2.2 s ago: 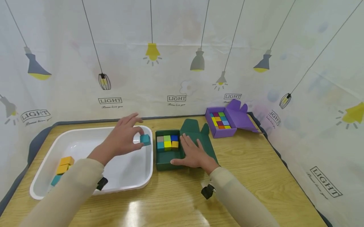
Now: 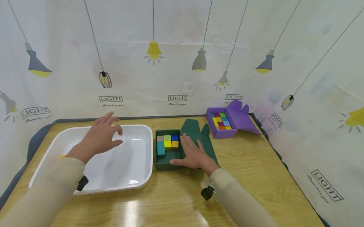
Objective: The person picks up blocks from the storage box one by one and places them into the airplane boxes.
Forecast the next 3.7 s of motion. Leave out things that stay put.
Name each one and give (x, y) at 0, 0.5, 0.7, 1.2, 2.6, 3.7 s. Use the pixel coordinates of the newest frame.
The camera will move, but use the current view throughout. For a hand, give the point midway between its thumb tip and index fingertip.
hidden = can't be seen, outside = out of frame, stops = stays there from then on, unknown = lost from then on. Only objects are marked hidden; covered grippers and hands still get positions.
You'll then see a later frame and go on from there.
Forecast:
yellow-green block: (74, 167) (74, 167) (74, 167) (74, 167) (77, 158) (135, 138)
left hand: (124, 139) (86, 150) (78, 154) (81, 163) (83, 157) (137, 137)

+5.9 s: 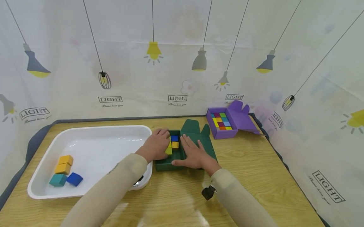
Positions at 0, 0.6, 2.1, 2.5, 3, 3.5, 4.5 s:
blue block: (75, 179) (75, 179) (75, 179) (75, 179) (75, 178) (79, 169) (133, 146)
left hand: (169, 147) (168, 147) (85, 170) (82, 176) (81, 176) (87, 168) (136, 145)

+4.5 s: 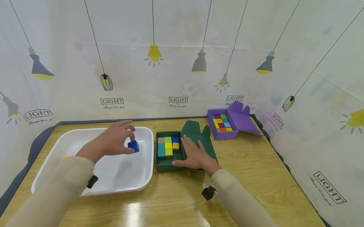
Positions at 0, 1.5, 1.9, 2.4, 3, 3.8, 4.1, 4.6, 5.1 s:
blue block: (134, 147) (176, 149) (177, 150) stops
left hand: (137, 146) (177, 149) (177, 150) (179, 147) (158, 140) (90, 149) (80, 153) (77, 158) (77, 157)

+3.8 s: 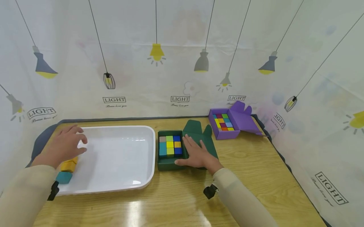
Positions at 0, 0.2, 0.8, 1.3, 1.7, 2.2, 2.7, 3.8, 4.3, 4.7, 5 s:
orange block: (73, 160) (73, 160) (73, 160) (74, 157) (74, 157) (73, 154) (88, 147) (161, 148) (165, 155) stops
left hand: (92, 147) (83, 152) (80, 156) (79, 155) (78, 154) (77, 154) (92, 147) (163, 147) (165, 154) (163, 156) (165, 152)

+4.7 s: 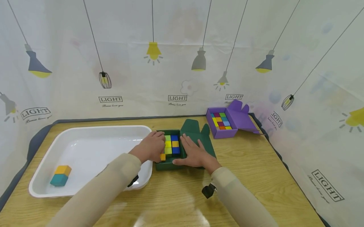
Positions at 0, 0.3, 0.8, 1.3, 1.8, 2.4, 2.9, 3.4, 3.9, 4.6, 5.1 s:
orange block: (63, 170) (63, 170) (63, 170) (63, 170) (63, 170) (63, 170) (65, 170) (64, 169) (64, 168) (71, 157) (101, 150)
left hand: (161, 156) (162, 152) (162, 150) (137, 143) (96, 148) (72, 165) (71, 168) (71, 167) (70, 166) (78, 157) (105, 149)

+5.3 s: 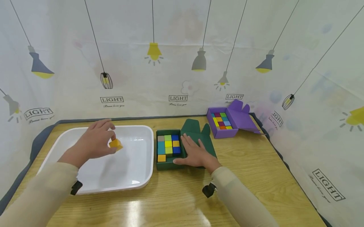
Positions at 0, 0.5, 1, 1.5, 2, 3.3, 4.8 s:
orange block: (115, 145) (149, 138) (166, 147) (170, 153) (170, 155) stops
left hand: (119, 144) (151, 138) (167, 145) (171, 152) (169, 155) (153, 145) (75, 175)

